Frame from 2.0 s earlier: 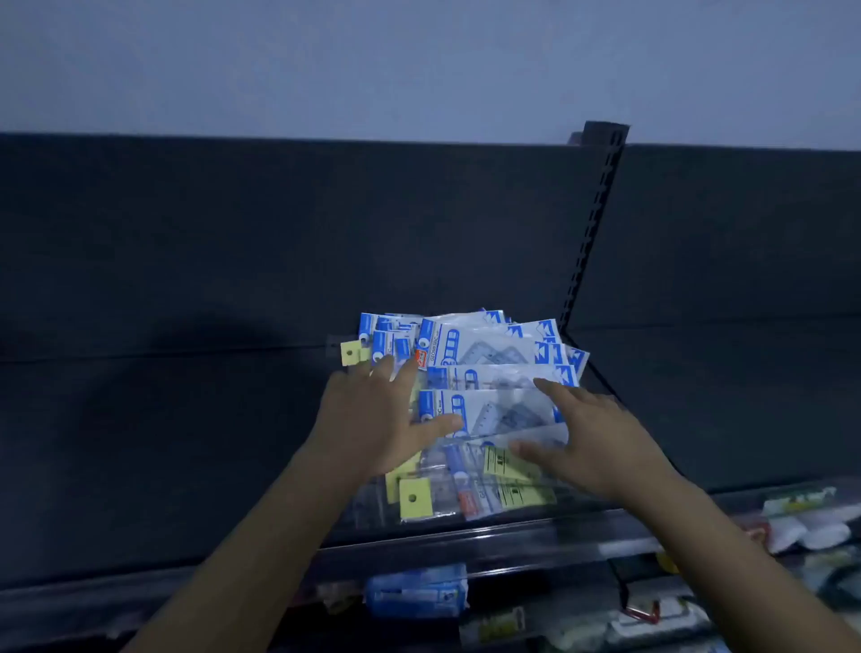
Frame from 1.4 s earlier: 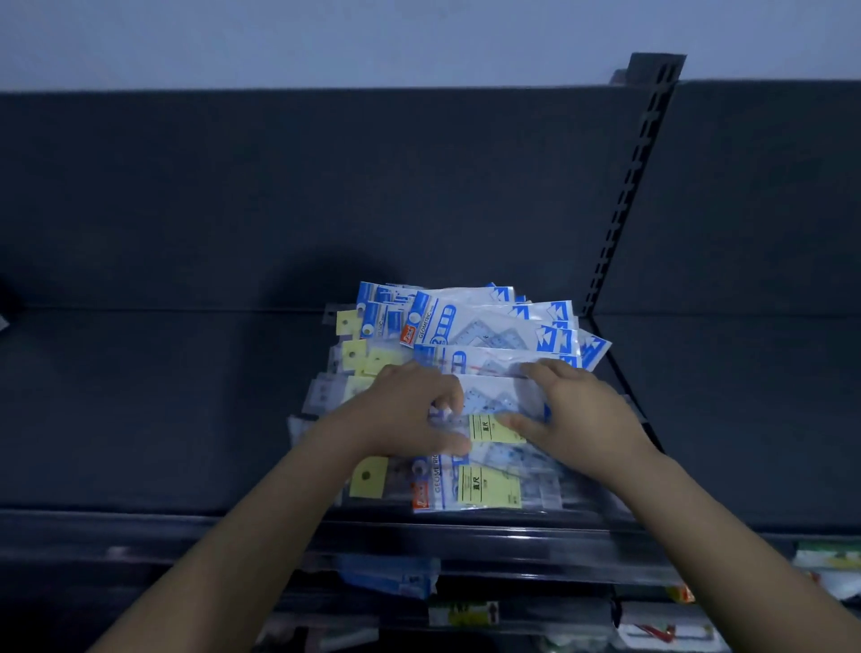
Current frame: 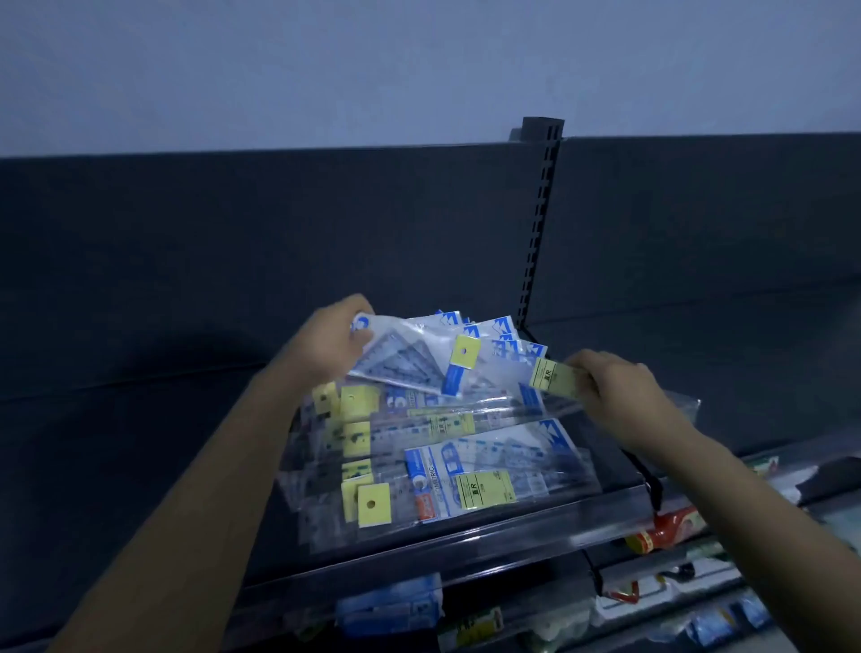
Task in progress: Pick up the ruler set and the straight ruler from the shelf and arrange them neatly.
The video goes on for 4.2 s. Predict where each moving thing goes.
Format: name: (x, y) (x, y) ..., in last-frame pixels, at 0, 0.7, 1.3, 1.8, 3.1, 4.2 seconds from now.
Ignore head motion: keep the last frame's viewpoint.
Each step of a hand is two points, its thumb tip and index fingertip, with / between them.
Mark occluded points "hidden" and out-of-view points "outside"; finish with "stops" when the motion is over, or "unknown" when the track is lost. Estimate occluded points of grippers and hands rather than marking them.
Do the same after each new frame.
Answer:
blue triangle ruler set packet: (410, 357) (576, 330) (813, 350) (853, 337) outside outside
straight ruler with yellow label: (554, 378) (653, 407) outside outside outside outside
left hand: (363, 327)/(368, 327) (534, 303)/(549, 297) (778, 336)/(817, 352) (854, 324)/(855, 317) outside outside
right hand: (582, 367)/(563, 360) (680, 406)/(660, 396) outside outside outside outside

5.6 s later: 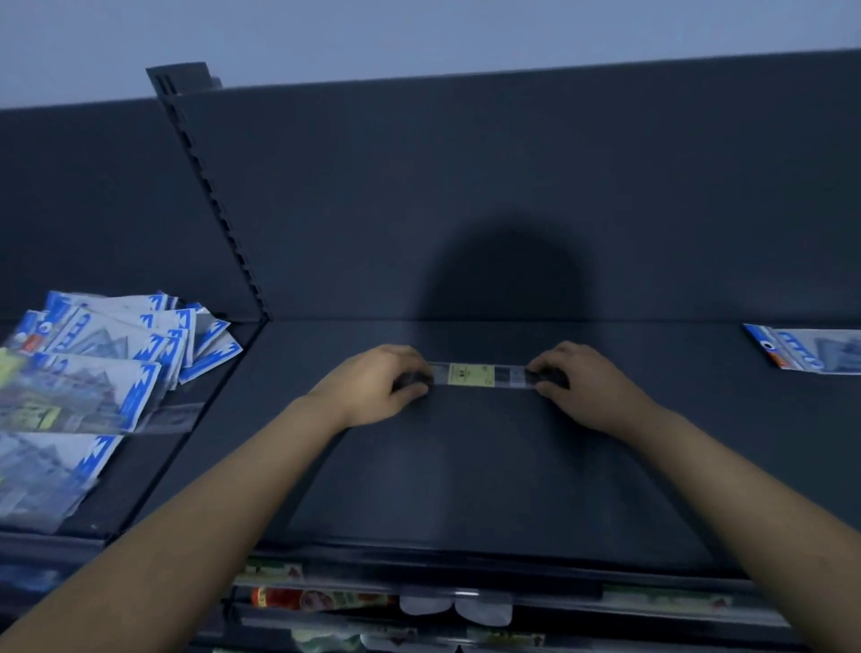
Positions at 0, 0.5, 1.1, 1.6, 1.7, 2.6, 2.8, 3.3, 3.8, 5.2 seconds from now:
straight ruler with yellow label: (474, 376) (568, 360) (584, 337) (599, 338) stops
blue triangle ruler set packet: hidden hidden hidden hidden hidden (105, 325) (105, 325) (105, 325) (105, 325) (85, 307)
left hand: (427, 384)/(432, 374) (525, 391)/(518, 359) (555, 377)/(532, 335) (571, 365)/(546, 333) (570, 365)/(545, 332) (233, 369)/(233, 324) (63, 416)/(79, 357) outside (25, 358)/(47, 329) (72, 269)/(70, 277)
right hand: (536, 381)/(524, 366) (656, 374)/(635, 362) (649, 364)/(651, 337) (661, 355)/(672, 351) (662, 354)/(672, 349) (341, 354)/(366, 317) (161, 391)/(201, 342) (19, 367)/(64, 321) (52, 357)/(79, 326) (124, 348)/(115, 343)

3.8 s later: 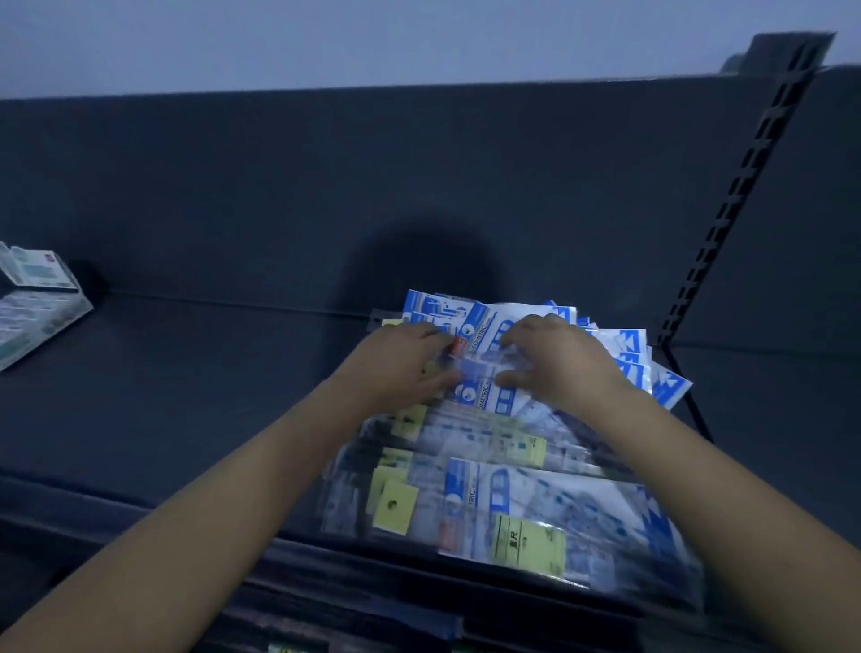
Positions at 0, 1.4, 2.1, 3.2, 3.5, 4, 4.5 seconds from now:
blue triangle ruler set packet: (525, 327) (546, 320) (725, 361) outside stops
short clear straight ruler: hidden (556, 359) (732, 445) (860, 399) (816, 378) (837, 371) outside
left hand: (461, 371)/(451, 337) (525, 272)/(521, 283) (693, 300)/(712, 305) (858, 422)/(838, 383) outside/(818, 380) outside/(808, 361) outside
right hand: (494, 373)/(500, 337) (608, 374)/(596, 367) (814, 471)/(809, 437) outside (857, 390)/outside outside outside

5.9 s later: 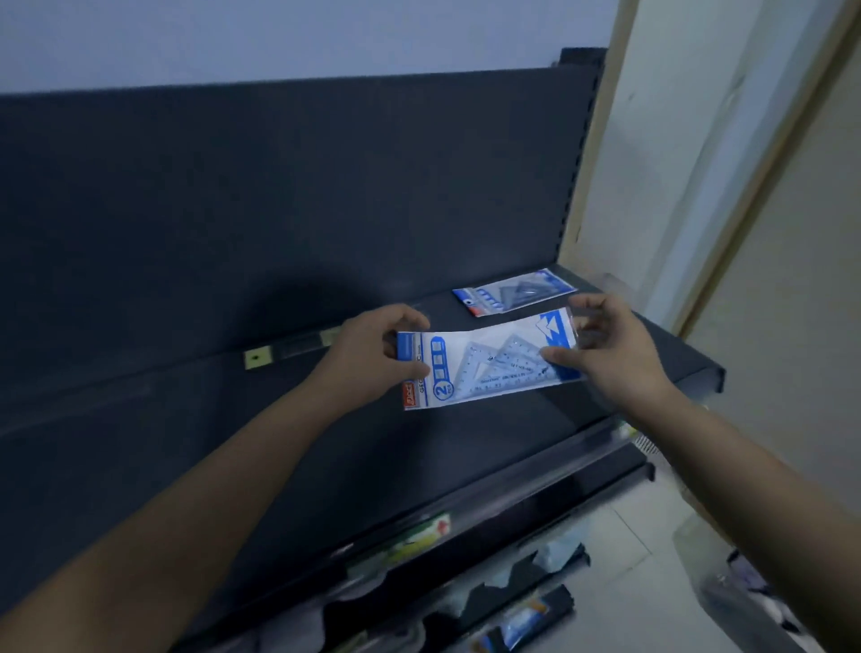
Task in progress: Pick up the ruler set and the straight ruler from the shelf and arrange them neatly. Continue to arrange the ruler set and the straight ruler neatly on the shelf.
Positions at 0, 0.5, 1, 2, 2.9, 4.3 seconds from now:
blue triangle ruler set packet: (490, 359) (538, 305) (522, 298) hidden hidden hidden
left hand: (422, 374)/(427, 336) (492, 312)/(489, 291) (479, 308)/(475, 292) outside outside outside
right hand: (539, 353)/(565, 306) (574, 294)/(587, 264) (562, 285)/(558, 264) outside outside outside

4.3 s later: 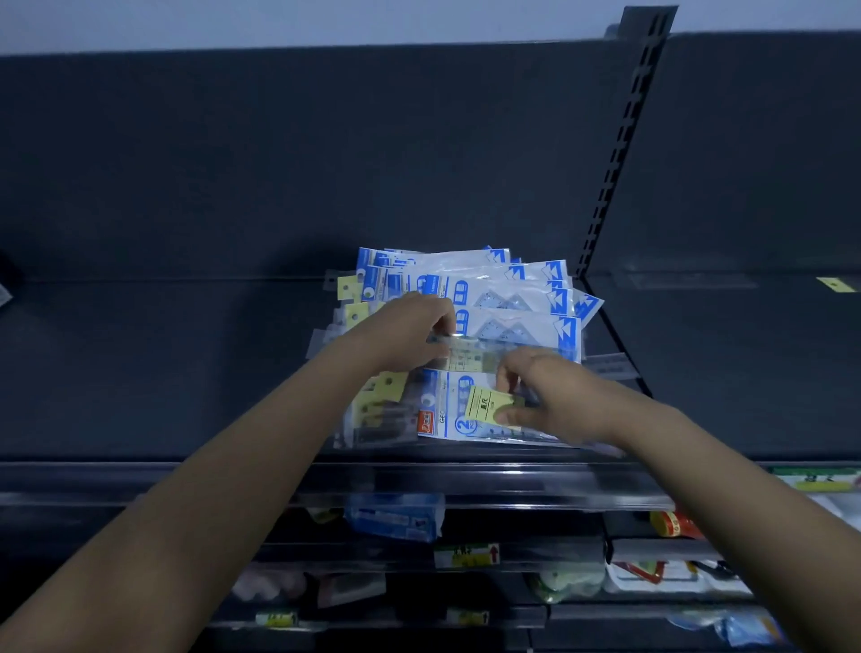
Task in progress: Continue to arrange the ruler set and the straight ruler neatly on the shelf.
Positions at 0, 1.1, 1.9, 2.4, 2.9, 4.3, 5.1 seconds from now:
short clear straight ruler: (491, 347) (729, 335) (733, 276) (700, 285) (692, 285) stops
straight ruler with yellow label: (490, 407) (776, 365) (823, 332) (778, 310) (818, 305) outside outside
left hand: (447, 346)/(450, 336) (680, 332)/(691, 321) (686, 271)/(686, 266) (657, 276)/(654, 268) (804, 303)/(806, 295) outside (746, 308)/(656, 278)
right hand: (493, 415)/(503, 391) (801, 365)/(788, 345) (840, 331)/(833, 324) (789, 307)/(787, 297) (833, 302)/(833, 290) outside (785, 295)/(762, 257)

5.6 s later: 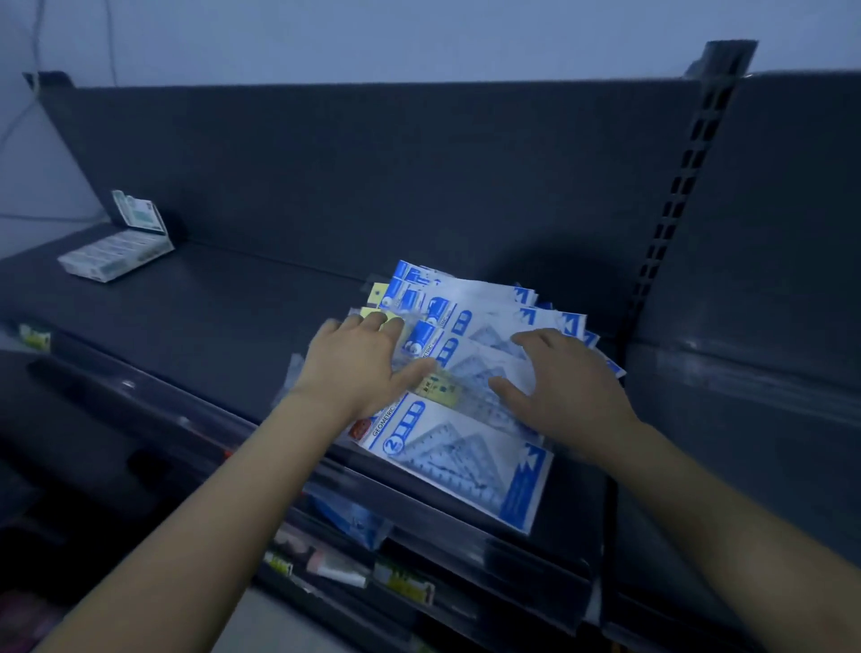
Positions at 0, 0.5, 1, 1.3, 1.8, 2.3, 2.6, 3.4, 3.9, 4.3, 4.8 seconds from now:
blue triangle ruler set packet: (498, 327) (488, 321) (473, 301) (457, 302) (477, 255) (633, 339) outside outside outside outside outside
blue triangle ruler set packet: (478, 370) (478, 370) (478, 370) (475, 364) (502, 310) (602, 397) outside outside outside outside outside
left hand: (433, 360)/(397, 322) (439, 339)/(445, 305) (441, 274)/(436, 280) (422, 283)/(417, 284) (435, 259)/(427, 265) (584, 332)/(583, 337) (810, 502)/(832, 474) outside outside outside outside
right hand: (489, 374)/(513, 333) (481, 346)/(495, 340) (533, 310)/(556, 292) (492, 376)/(525, 359) (547, 302)/(552, 310) (687, 389)/(687, 399) outside unknown

